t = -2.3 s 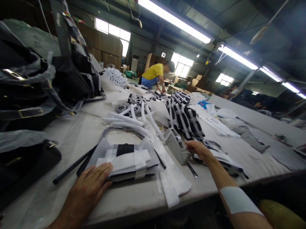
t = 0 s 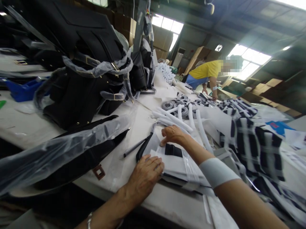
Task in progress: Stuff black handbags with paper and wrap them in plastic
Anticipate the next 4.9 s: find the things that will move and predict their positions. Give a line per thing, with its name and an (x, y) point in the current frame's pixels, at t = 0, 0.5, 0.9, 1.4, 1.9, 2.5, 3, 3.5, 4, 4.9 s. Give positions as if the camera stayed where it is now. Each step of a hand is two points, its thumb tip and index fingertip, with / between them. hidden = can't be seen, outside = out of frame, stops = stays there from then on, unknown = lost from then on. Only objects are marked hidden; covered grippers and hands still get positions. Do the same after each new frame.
black handbag with white foam padding: (172, 164) (172, 164) (171, 175) (164, 176) (168, 172) (164, 173) stops
brown hang tag with string: hidden hidden hidden hidden hidden hidden hidden hidden (171, 135) (158, 162)
bunch of white foam tubes: (173, 119) (173, 119) (173, 119) (173, 119) (168, 119) (199, 114) (199, 118) (199, 116) (201, 126) (201, 126)
left hand: (162, 173)/(166, 166) (160, 179)/(166, 167) (160, 197)/(164, 179) (159, 191)/(165, 165) (164, 178)/(171, 157) (169, 130)/(171, 132) (175, 131)/(176, 134) (174, 116)/(173, 118) (189, 123)/(182, 124) (182, 145)/(173, 139)
right hand: (162, 146)/(164, 137) (176, 144)/(177, 141) (186, 166)/(183, 162) (175, 186)/(174, 166) (177, 132)/(174, 122) (202, 127)/(207, 122) (199, 131)/(205, 128) (202, 129)/(207, 126) (185, 121)/(178, 123) (190, 137)/(182, 134)

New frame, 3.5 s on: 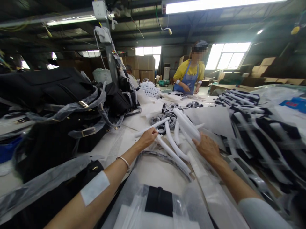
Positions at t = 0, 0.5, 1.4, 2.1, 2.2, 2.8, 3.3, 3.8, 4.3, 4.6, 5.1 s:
black handbag with white foam padding: (157, 213) (157, 213) (157, 213) (157, 213) (157, 213) (157, 213) (157, 213) (155, 223) (152, 226) (149, 225) (144, 228)
brown hang tag with string: hidden (137, 167) (108, 221) (110, 211) (110, 215) (130, 182) (161, 191) hidden hidden hidden hidden
bunch of white foam tubes: (187, 125) (192, 135) stops
left hand: (157, 134)/(157, 136) (154, 145)/(151, 147) (125, 190)/(130, 176) (120, 172)/(124, 162) (120, 171)/(125, 161) (132, 199)/(138, 202) (124, 172)/(126, 176) (131, 171)/(137, 165) (130, 169)/(134, 171) (127, 167)/(127, 171) (123, 162)/(128, 161)
right hand: (195, 139)/(201, 133) (145, 146)/(147, 147) (138, 174)/(147, 163) (117, 183)/(114, 185) (115, 186)/(113, 186) (124, 173)/(128, 178) (146, 163)/(150, 168) (133, 176)/(135, 174) (134, 174)/(135, 175) (139, 175)/(137, 170) (129, 163)/(133, 162)

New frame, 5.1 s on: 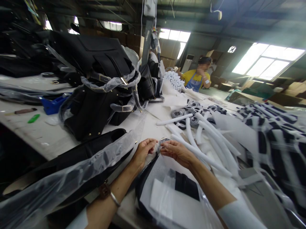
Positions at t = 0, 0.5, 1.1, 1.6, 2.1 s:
left hand: (157, 143)/(158, 143) (157, 145)/(159, 143) (154, 149)/(156, 144) (156, 148)/(156, 152) (144, 137)/(146, 139)
right hand: (164, 145)/(164, 145) (154, 146)/(156, 144) (156, 146)/(160, 147) (160, 147)/(162, 147) (163, 154)/(160, 150)

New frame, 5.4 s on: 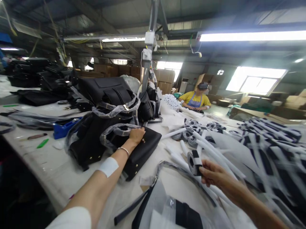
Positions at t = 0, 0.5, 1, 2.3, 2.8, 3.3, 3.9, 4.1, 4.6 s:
coiled black strap in plastic: (194, 163) (190, 183) (176, 172) (176, 190) stops
white foam tube: (200, 177) (200, 177) (200, 177) (200, 177) (200, 177) (195, 167) (184, 167) (180, 165) (188, 167)
right hand: (197, 168)/(197, 169) (200, 180)/(197, 186) (180, 167)/(181, 167) (175, 181)/(176, 176) (175, 179)/(176, 176) (221, 191)/(219, 184) (214, 195)/(210, 194) (213, 194)/(207, 192) (217, 189)/(223, 193)

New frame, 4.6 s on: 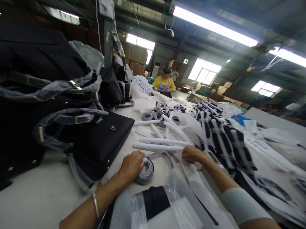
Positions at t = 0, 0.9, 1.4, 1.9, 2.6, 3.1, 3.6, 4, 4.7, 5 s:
white foam tube: (158, 147) (151, 137) (151, 137) hidden hidden hidden hidden hidden hidden hidden
brown cardboard strip: hidden (169, 161) (168, 147) (166, 143) (168, 142) (169, 145) (176, 150) (164, 153) (156, 176) (148, 172)
left hand: (142, 162)/(145, 159) (174, 151)/(172, 151) (171, 148)/(169, 149) (172, 139)/(168, 139) (171, 137)/(170, 143) (171, 140)/(170, 142) (163, 133)/(161, 137) (159, 141)/(159, 142) (139, 166)/(143, 161) (139, 162)/(141, 159)
right hand: (179, 158)/(183, 160) (170, 164)/(167, 164) (168, 161)/(165, 159) (176, 139)/(175, 137) (166, 145)/(168, 144) (167, 150)/(166, 147) (179, 141)/(183, 135) (162, 150)/(163, 152) (150, 176)/(152, 177) (148, 176)/(149, 177)

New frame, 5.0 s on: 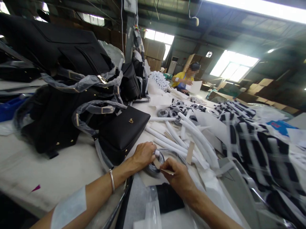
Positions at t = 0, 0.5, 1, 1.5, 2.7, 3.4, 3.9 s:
coiled black strap in plastic: (155, 163) (154, 163) (154, 165) (156, 166) (155, 163) (156, 174) (157, 174)
brown cardboard strip: (163, 168) (160, 167) (157, 162) (159, 163) (156, 144) (161, 155) (158, 159)
left hand: (153, 157)/(156, 154) (152, 157)/(155, 153) (153, 154)/(156, 150) (152, 147)/(151, 153) (157, 143)/(156, 148) (163, 159)/(162, 157) (159, 168)/(162, 156)
right hand: (162, 171)/(163, 173) (161, 168)/(160, 172) (159, 156)/(153, 154) (160, 156)/(155, 155) (161, 151)/(155, 152) (160, 158)/(165, 158) (163, 163)/(160, 163)

